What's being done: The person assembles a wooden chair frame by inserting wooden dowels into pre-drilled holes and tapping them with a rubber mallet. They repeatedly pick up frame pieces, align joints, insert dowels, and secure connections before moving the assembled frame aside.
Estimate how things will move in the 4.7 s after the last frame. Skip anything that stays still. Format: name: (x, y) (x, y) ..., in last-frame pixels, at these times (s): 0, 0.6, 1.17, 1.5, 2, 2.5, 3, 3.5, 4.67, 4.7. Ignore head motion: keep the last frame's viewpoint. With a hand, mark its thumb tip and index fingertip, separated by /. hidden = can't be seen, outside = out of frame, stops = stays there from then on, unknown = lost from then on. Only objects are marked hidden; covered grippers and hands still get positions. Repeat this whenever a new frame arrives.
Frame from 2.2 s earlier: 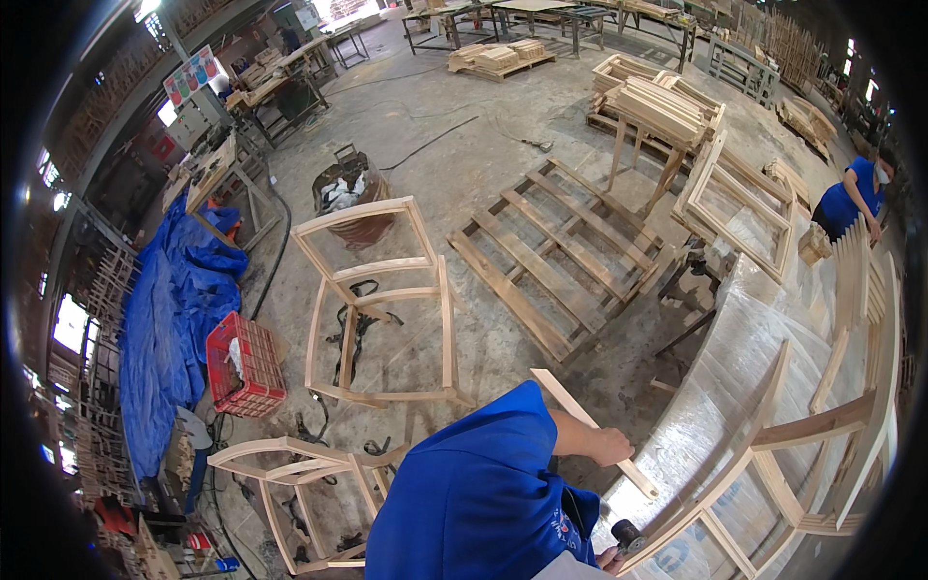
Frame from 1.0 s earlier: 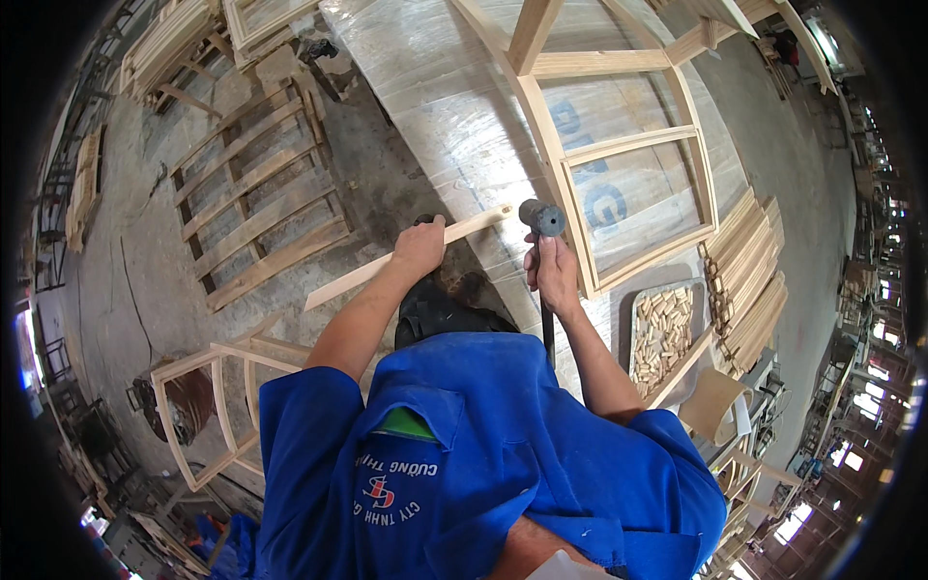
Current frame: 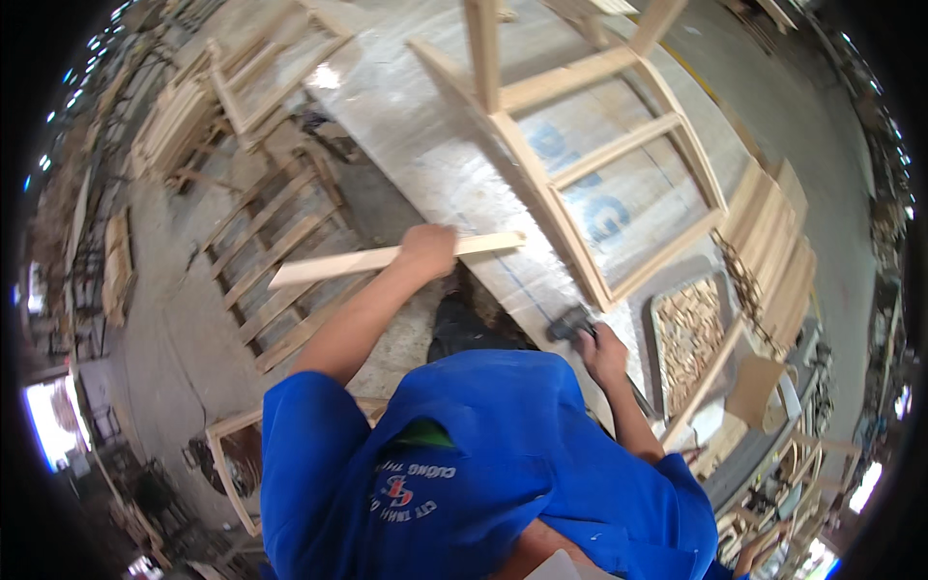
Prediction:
curved wooden armrest slat: (399, 257) (439, 205) (673, 217) (605, 189) (554, 142) (567, 118) (564, 119) (589, 98) (521, 108) (520, 108)
wooden chair frame: (573, 101) (573, 101) (573, 101) (573, 101) (573, 101) (611, 34) (613, 28) (620, 24) (572, 74) (572, 76)
left hand: (446, 259)/(444, 245) (522, 257)/(525, 248) (499, 296)/(512, 268) (519, 45)/outside (548, 82)/outside (569, 121)/(632, 6) (605, 125)/(632, 11) (610, 79)/(631, 20) (544, 154)/(535, 164) (542, 153)/(535, 164)
right hand: (583, 331)/(591, 330) (492, 233)/(507, 179) (645, 195)/(669, 150) (583, 148)/(592, 141) (539, 94)/(539, 110) (528, 85)/(535, 93) (516, 89)/(533, 94) (529, 84)/(537, 94) (507, 217)/(563, 197) (506, 218)/(561, 197)

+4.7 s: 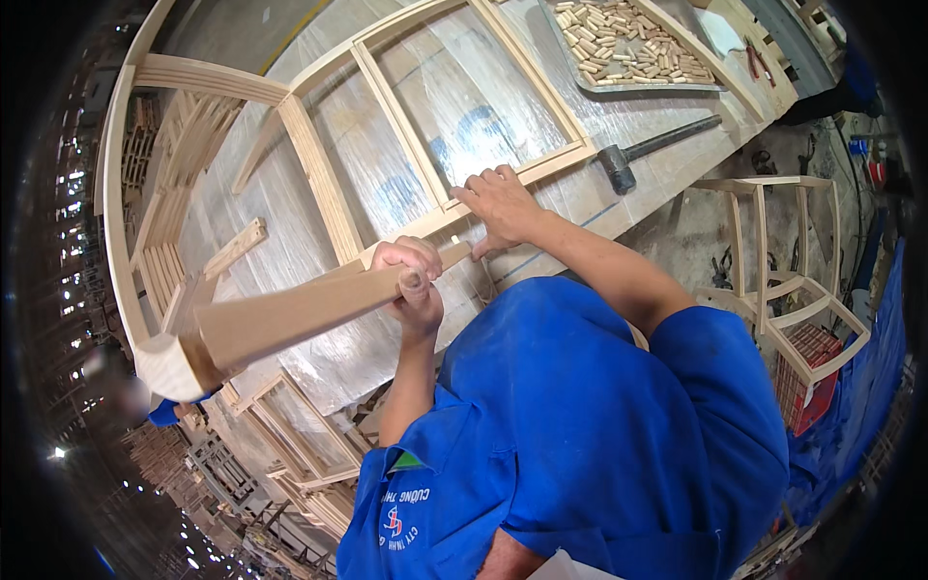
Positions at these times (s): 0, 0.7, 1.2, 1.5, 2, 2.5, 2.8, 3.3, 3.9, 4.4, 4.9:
curved wooden armrest slat: (355, 294) (337, 286) (345, 296) (352, 275) (368, 232) (373, 194) (357, 233) (359, 199) (350, 187) (354, 176) (350, 177)
black rubber mallet: (651, 146) (651, 146) (651, 146) (651, 146) (647, 149) (625, 205) (590, 290) (551, 242) (538, 280) (562, 251) (696, 176)
wooden chair frame: (319, 167) (318, 173) (313, 188) (299, 197) stops
left hand: (405, 278)/(420, 264) (401, 256)/(418, 252) (421, 238)/(420, 257) (409, 233)/(418, 249) (429, 206)/(427, 228) (439, 190)/(436, 214) (423, 202)/(422, 237) (429, 179)/(427, 217) (422, 170)/(419, 203) (425, 163)/(421, 189) (421, 165)/(416, 190)
right hand: (479, 253)/(459, 191) (476, 240)/(463, 194) (475, 240)/(462, 195) (505, 213)/(493, 172) (650, 156)/(644, 137) (630, 210)/(635, 207) (574, 302)/(584, 283) (534, 266)/(542, 244) (528, 308)/(532, 283) (563, 250)/(571, 259) (801, 95)/(757, 98)

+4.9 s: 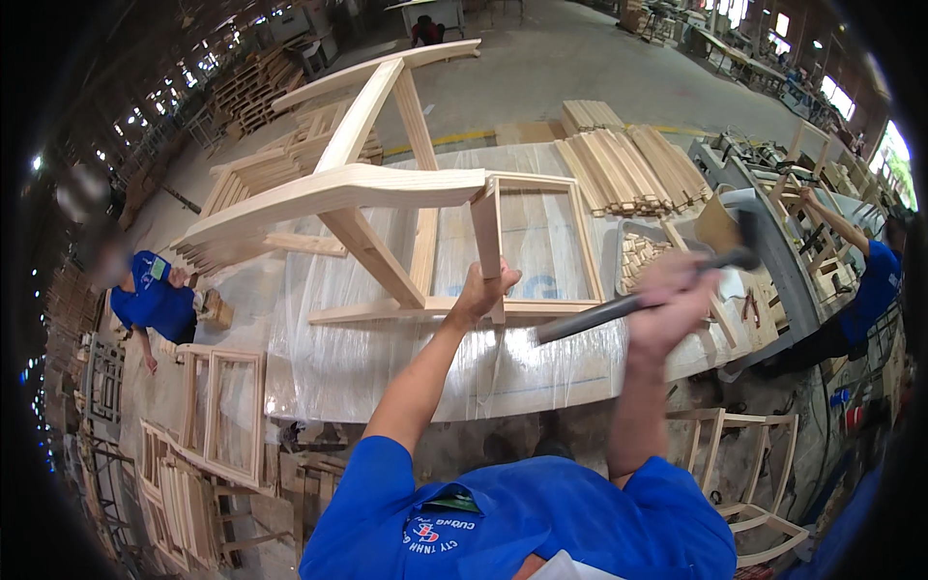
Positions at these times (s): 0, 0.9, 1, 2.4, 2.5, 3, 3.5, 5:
curved wooden armrest slat: (489, 246) (475, 257) (479, 261) (452, 274) (452, 274) (427, 328) (364, 381) (316, 215)
black rubber mallet: (660, 293) (680, 140) (645, 68) (646, 357) (639, 351) (629, 352) stops
wooden chair frame: (423, 225) (423, 225) (423, 225) (423, 225) (423, 225) (439, 212) (417, 213) (457, 189)
left hand: (518, 272)/(506, 284) (503, 276)/(493, 288) (504, 279)/(495, 290) (237, 163)/(238, 172) (270, 106)/(259, 111) (346, 122)/(333, 121) (340, 81)/(336, 65) (448, 85)/(446, 55)
right hand: (720, 266)/(691, 260) (715, 80)/(670, 149) outside/(602, 65) (635, 343)/(640, 336) (613, 325)/(616, 317) (576, 279)/(588, 269) (587, 255)/(584, 269) (517, 347)/(512, 349)

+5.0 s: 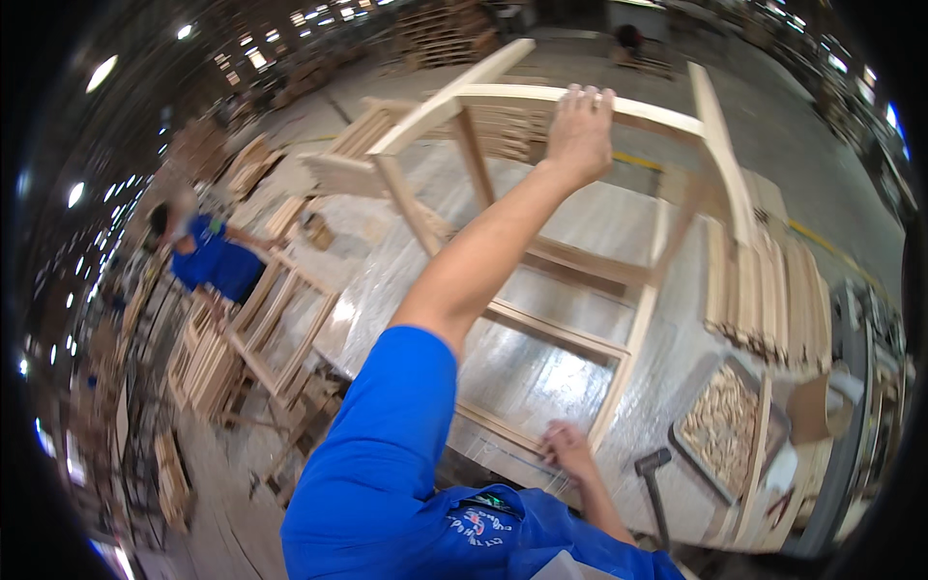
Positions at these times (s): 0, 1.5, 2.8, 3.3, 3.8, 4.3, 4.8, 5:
wooden chair frame: (566, 261) (573, 272) (634, 291) (637, 242) (632, 232) (629, 282) (560, 264) (555, 270)
curved wooden armrest slat: (755, 457) (776, 457) (690, 310) (688, 298) (705, 293) (673, 290) (666, 296) (664, 298)
left hand: (604, 129)/(611, 91) (604, 424)/(588, 412) (709, 359)/(706, 234) (739, 317)/(755, 237) (742, 283)/(750, 238) (713, 338)/(713, 316) (695, 315)/(683, 329) (693, 314)/(681, 333)
right hand: (551, 430)/(548, 426) (788, 481)/(777, 480) (678, 306)/(684, 307) (665, 293)/(679, 289) (676, 307)/(686, 300) (666, 346)/(688, 308) (593, 371)/(637, 378) (598, 369)/(643, 377)

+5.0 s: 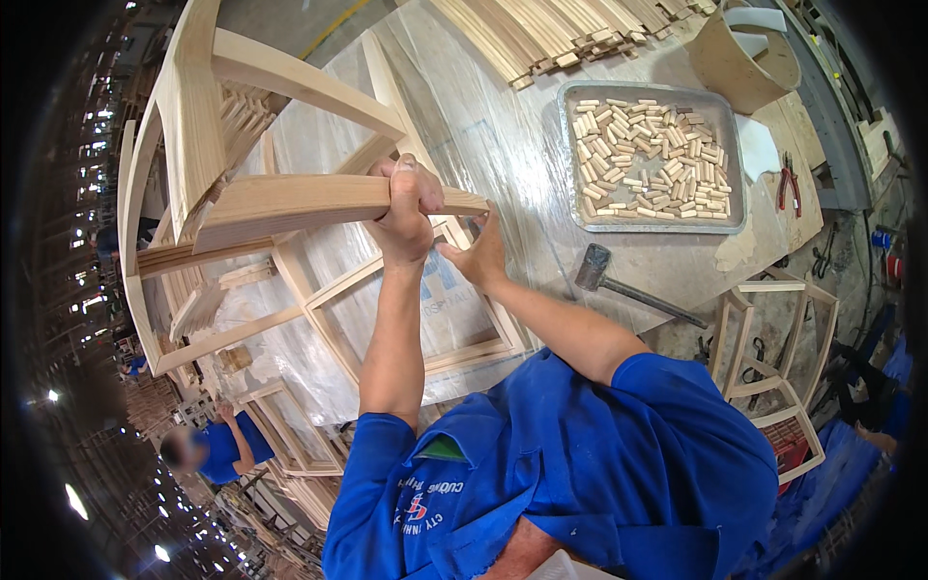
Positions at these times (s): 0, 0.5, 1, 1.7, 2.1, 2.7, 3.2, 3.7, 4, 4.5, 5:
black rubber mallet: (632, 291) (632, 291) (632, 291) (676, 280) (536, 259) (513, 257) (526, 258) (516, 255) (422, 463) (418, 442) (317, 190)
wooden chair frame: (312, 232) (317, 234) (305, 211) stops
curved wooden armrest slat: (348, 197) (346, 202) (347, 190) (360, 162) (352, 160) (344, 164) (363, 158) (349, 157) (344, 160) (332, 149) (375, 135)
left hand: (402, 160)/(412, 195) (403, 163)/(410, 197) (400, 162)/(404, 193) (409, 143)/(414, 173) (398, 141)/(400, 169) (389, 151)/(391, 174) (404, 153)/(402, 173) (385, 154)/(390, 174) (387, 157)/(385, 174) (376, 139)/(372, 154) (402, 112)/(399, 119)
right hand: (439, 246)/(492, 199) (443, 243)/(490, 196) (509, 261)/(524, 231) (692, 268)/(670, 276) (539, 229)/(528, 250) (517, 227)/(511, 250) (535, 225)/(522, 245) (516, 277)/(524, 272) (417, 458)/(424, 421) (346, 407)/(362, 370) (326, 212)/(385, 198)

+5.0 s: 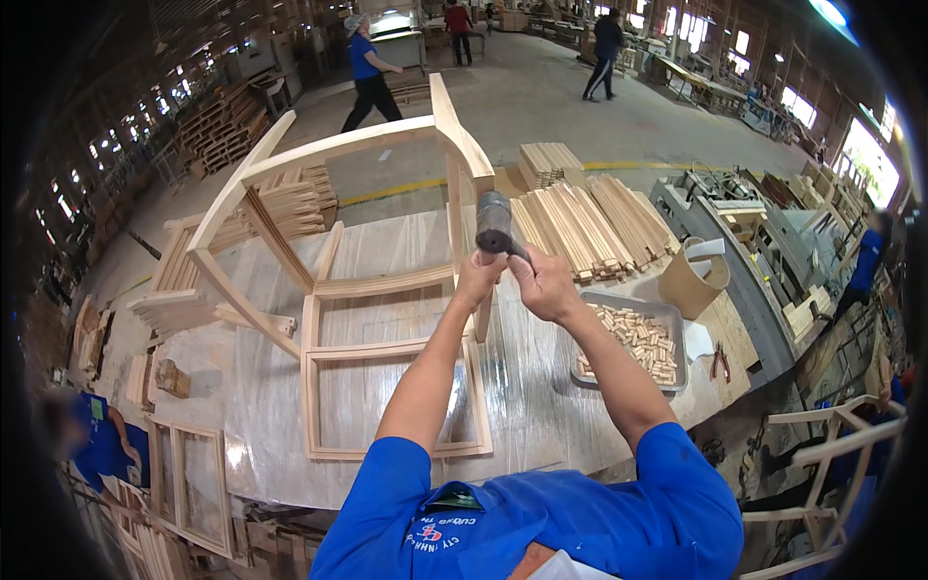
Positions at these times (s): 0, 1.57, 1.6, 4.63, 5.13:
black rubber mallet: (508, 246) (542, 386) (538, 388) hidden hidden
wooden chair frame: (374, 283) (362, 282) (363, 280) (782, 514) hidden
curved wooden armrest slat: (486, 261) (459, 255) (460, 255) hidden hidden
left hand: (510, 255)/(503, 259) (491, 260)/(484, 266) (489, 260)/(481, 265) unknown
right hand: (510, 257)/(523, 273) (541, 384)/(547, 382) (536, 393)/(542, 388) outside unknown

